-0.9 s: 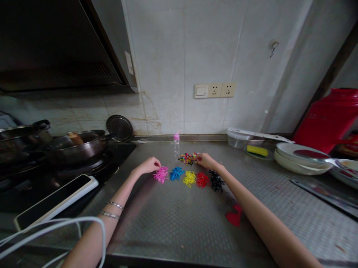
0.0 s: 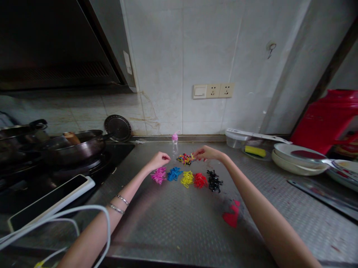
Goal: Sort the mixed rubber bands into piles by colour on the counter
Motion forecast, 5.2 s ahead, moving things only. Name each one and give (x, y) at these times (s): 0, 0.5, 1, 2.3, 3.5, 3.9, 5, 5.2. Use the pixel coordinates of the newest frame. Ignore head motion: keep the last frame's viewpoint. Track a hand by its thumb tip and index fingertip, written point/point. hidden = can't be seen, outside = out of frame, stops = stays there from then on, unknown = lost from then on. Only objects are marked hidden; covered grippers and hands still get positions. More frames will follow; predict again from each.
black rubber band: hidden (177, 158) (177, 157) (157, 166) (156, 166) (157, 160) (216, 175) hidden
black rubber band: hidden hidden hidden (196, 160) (198, 159) (211, 168) hidden hidden
left hand: (169, 161)/(171, 161) (176, 160)/(176, 159) (175, 158)/(176, 159) (157, 165)/(158, 166) (154, 166)/(155, 167) (155, 160)/(156, 161) (213, 174)/(215, 173) (209, 171)/(210, 164)
right hand: (197, 158)/(193, 159) (199, 155)/(193, 155) (198, 155)/(193, 156) (198, 160)/(197, 160) (200, 158)/(199, 159) (216, 168)/(214, 169) (224, 170)/(221, 170) (224, 170)/(221, 170)

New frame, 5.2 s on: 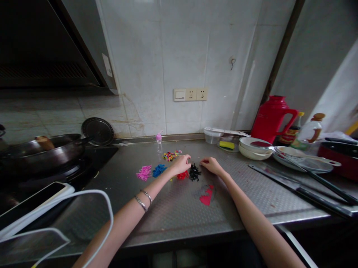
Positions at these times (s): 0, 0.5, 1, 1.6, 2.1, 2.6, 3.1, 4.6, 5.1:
black rubber band: hidden hidden hidden (173, 162) (179, 157) (190, 159) hidden hidden hidden
left hand: (189, 164)/(191, 159) (145, 157)/(144, 152) (140, 161)/(140, 157) (141, 162)/(140, 158) (141, 163)/(141, 158) (141, 163)/(141, 157) (142, 163)/(141, 158) (168, 162)/(170, 162) (168, 162)/(169, 163)
right hand: (202, 163)/(200, 164) (202, 163)/(200, 165) (196, 161)/(193, 162) (172, 162)/(175, 161) (178, 157)/(177, 158) (192, 160)/(191, 161) stops

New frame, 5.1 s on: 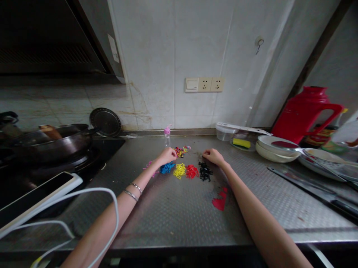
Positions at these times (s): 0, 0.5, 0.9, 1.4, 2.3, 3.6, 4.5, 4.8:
black rubber band: hidden hidden hidden (182, 160) (182, 159) (199, 160) hidden hidden
left hand: (176, 158)/(177, 159) (177, 163)/(179, 163) (160, 154)/(161, 155) (155, 152)/(155, 154) (155, 153)/(154, 154) (155, 153)/(155, 153) (165, 155)/(167, 155) (172, 155)/(176, 152)
right hand: (204, 155)/(203, 156) (204, 155)/(204, 156) (204, 155)/(203, 155) (184, 159)/(182, 158) (186, 159)/(182, 161) (203, 159)/(198, 157) (205, 158)/(202, 158) (205, 158)/(202, 158)

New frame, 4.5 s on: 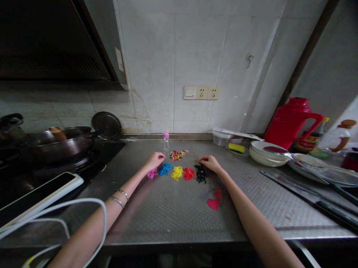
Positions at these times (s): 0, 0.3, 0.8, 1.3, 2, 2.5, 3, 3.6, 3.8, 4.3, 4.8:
yellow rubber band: hidden (172, 158) (172, 156) (172, 152) (172, 155) (173, 155) (172, 156) (177, 166) (177, 167) hidden hidden
left hand: (164, 158)/(166, 158) (170, 158)/(174, 156) (172, 157)/(172, 158) (171, 152)/(172, 152) (171, 154)/(172, 154) (171, 154)/(172, 154) (172, 154)/(173, 154) (177, 167)/(178, 167) (176, 167)/(178, 166) (154, 156)/(155, 155) (150, 158)/(152, 156)

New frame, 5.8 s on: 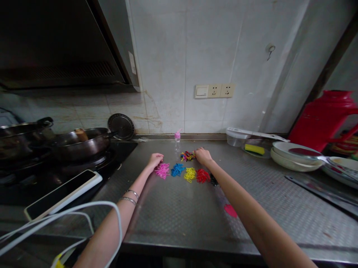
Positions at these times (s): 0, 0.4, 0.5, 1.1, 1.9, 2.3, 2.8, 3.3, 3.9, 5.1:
red rubber band: (195, 153) (197, 153) (199, 154) (197, 161) hidden hidden hidden hidden hidden hidden
left hand: (162, 158)/(164, 157) (162, 159)/(164, 156) (162, 159)/(163, 156) (162, 159)/(164, 156) (162, 159)/(164, 157) (170, 159)/(170, 157) (183, 160)/(182, 160) (184, 159)/(183, 160) (184, 158)/(184, 159) (165, 157)/(165, 157)
right hand: (197, 154)/(196, 156) (199, 154)/(197, 151) (200, 154)/(198, 151) (199, 161)/(195, 160) (214, 158)/(211, 157) (220, 159)/(217, 157) (219, 160)/(216, 159) (219, 160)/(215, 159) (219, 160)/(215, 159) (200, 152)/(199, 150)

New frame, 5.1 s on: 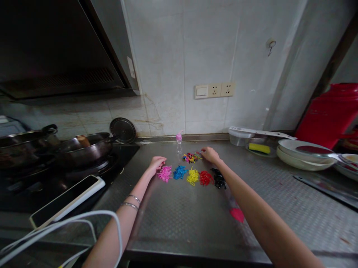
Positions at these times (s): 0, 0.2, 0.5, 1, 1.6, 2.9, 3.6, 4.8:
pink rubber band: (199, 153) (199, 153) (200, 152) (192, 146) (169, 165) hidden hidden hidden
pink rubber band: hidden hidden hidden hidden hidden (185, 159) (186, 157) (164, 164)
left hand: (167, 159)/(166, 160) (166, 160)/(166, 160) (166, 160)/(166, 160) (166, 161)/(167, 160) (165, 160)/(167, 160) (183, 161)/(186, 160) (186, 158)/(187, 159) (164, 164)/(165, 164)
right hand: (202, 153)/(201, 151) (202, 153)/(200, 151) (203, 153)/(200, 150) (193, 148)/(191, 145) (175, 167)/(168, 164) (226, 162)/(222, 160) (226, 162)/(222, 160) (219, 158)/(217, 158)

